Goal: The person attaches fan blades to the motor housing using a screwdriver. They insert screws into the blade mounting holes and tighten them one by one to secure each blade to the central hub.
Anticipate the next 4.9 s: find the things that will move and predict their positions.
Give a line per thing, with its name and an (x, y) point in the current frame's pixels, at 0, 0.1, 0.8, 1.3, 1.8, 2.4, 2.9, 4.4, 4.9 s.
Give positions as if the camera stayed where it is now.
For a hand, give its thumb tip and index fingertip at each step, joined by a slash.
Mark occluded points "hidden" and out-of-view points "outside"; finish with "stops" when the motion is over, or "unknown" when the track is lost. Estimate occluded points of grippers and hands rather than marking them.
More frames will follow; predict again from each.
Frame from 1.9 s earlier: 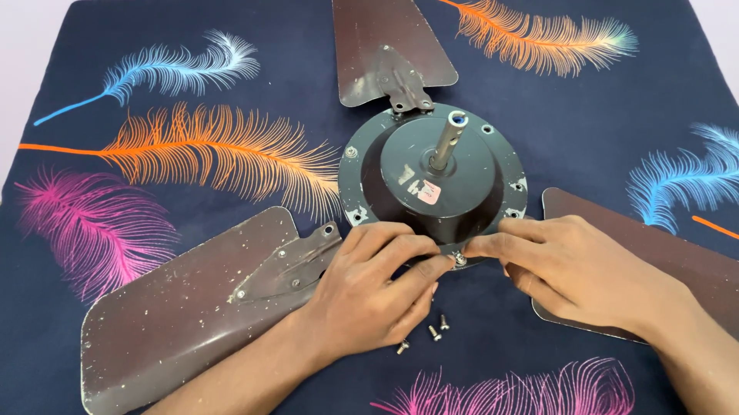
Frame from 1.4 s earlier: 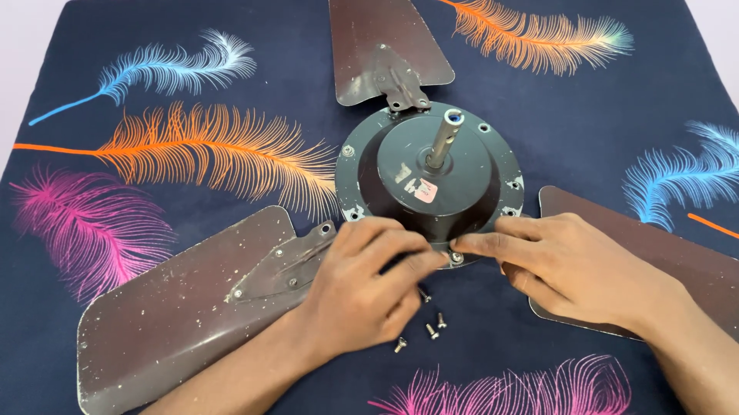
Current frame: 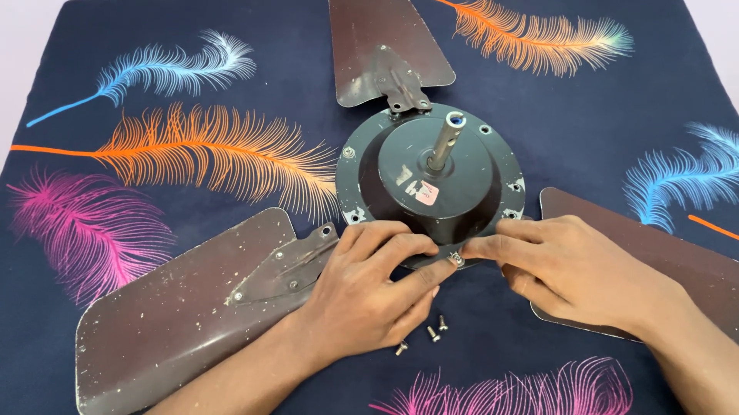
right hand: (508, 273)/(466, 243) (508, 273)/(466, 243) (508, 273)/(467, 244) (510, 271)/(468, 234) (511, 274)/(464, 242) (506, 275)/(469, 245) (505, 274)/(467, 240) (461, 278)/(467, 255) (485, 319)/(461, 296)

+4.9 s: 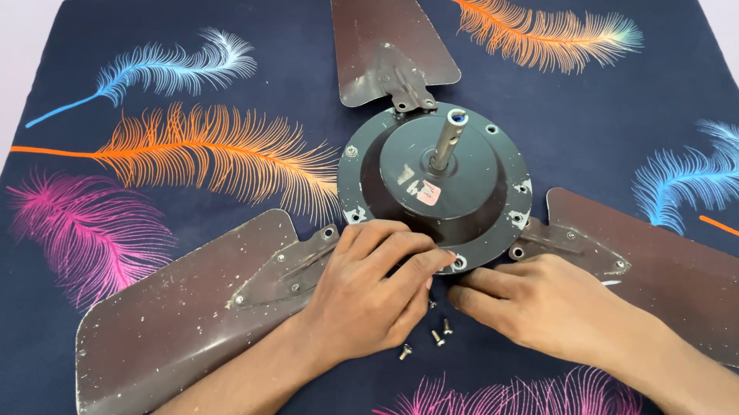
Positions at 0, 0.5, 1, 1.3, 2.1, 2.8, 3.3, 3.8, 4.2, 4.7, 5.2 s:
yellow-handled screwdriver: hidden hidden hidden hidden (385, 150) (330, 110) (333, 111) (325, 103) (331, 101) stops
left hand: (425, 284)/(446, 254) (427, 282)/(446, 253) (422, 280)/(435, 253) (403, 261)/(413, 238) (337, 210)/(332, 153) stops
right hand: (488, 318)/(463, 295) (490, 324)/(458, 303) (485, 329)/(454, 296) (510, 316)/(465, 284) (348, 157)/(361, 116) (300, 104)/(311, 80) (306, 95)/(315, 76) (314, 96)/(311, 61) (315, 94)/(319, 62) (313, 99)/(306, 54) (327, 93)/(310, 53)

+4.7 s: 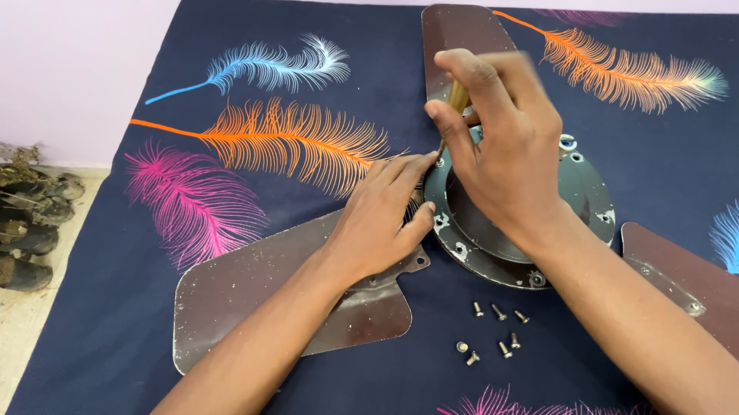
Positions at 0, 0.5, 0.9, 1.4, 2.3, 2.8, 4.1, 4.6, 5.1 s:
yellow-handled screwdriver: (455, 104) (457, 100) (455, 102) (458, 101) (464, 106) (464, 107) (473, 110) stops
right hand: (438, 100)/(447, 58) (454, 96)/(453, 57) (440, 96)/(444, 53) (448, 95)/(445, 62) (446, 98)/(447, 64) (452, 102)/(450, 61) (454, 94)/(451, 74) (453, 90)/(455, 61) (465, 99)/(462, 67)

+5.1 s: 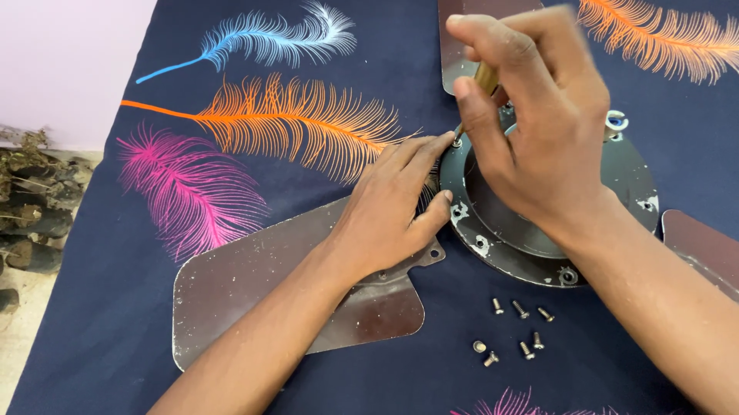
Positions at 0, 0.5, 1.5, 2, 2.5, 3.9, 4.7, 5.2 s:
yellow-handled screwdriver: (484, 84) (490, 84) (488, 82) (484, 82) (480, 82) (592, 274) (598, 271) (599, 267)
small silver screw: (457, 143) (458, 144) (457, 141) (458, 140) (458, 142) (439, 149) stops
left hand: (445, 201)/(446, 133) (446, 201)/(447, 133) (446, 198)/(448, 129) (445, 199)/(447, 130) (444, 200)/(446, 132) (437, 152)/(425, 143) (438, 153)/(432, 141) (439, 147)/(426, 144)
right hand: (478, 78)/(475, 40) (497, 83)/(469, 37) (471, 72)/(469, 42) (475, 77)/(473, 35) (463, 77)/(470, 32) (535, 293)/(531, 247) (541, 297)/(532, 255) (540, 295)/(537, 255)

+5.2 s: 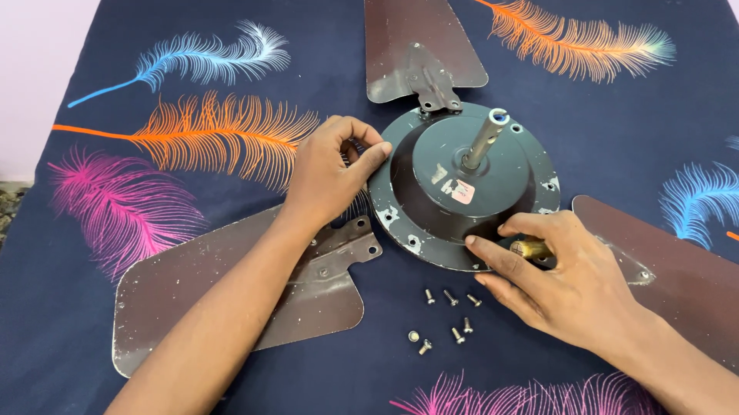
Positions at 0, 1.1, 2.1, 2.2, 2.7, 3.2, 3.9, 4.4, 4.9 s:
yellow-handled screwdriver: (529, 249) (533, 249) (561, 220) (563, 218) (561, 228) (610, 200) (579, 208) (586, 196) (585, 208)
left hand: (386, 148)/(374, 147) (392, 148)/(382, 136) (496, 300)/(514, 282) (492, 313)/(511, 285) (467, 272)/(460, 232) (465, 275)/(455, 248) (526, 238)/(540, 201) (524, 239)/(538, 209) (534, 237)/(521, 230)
right hand: (482, 280)/(476, 243) (486, 282)/(479, 243) (518, 251)/(514, 217) (519, 251)/(515, 217) (515, 271)/(514, 229) (546, 249)/(559, 194) (569, 256)/(555, 176) (575, 240)/(557, 157) (581, 255)/(557, 172)

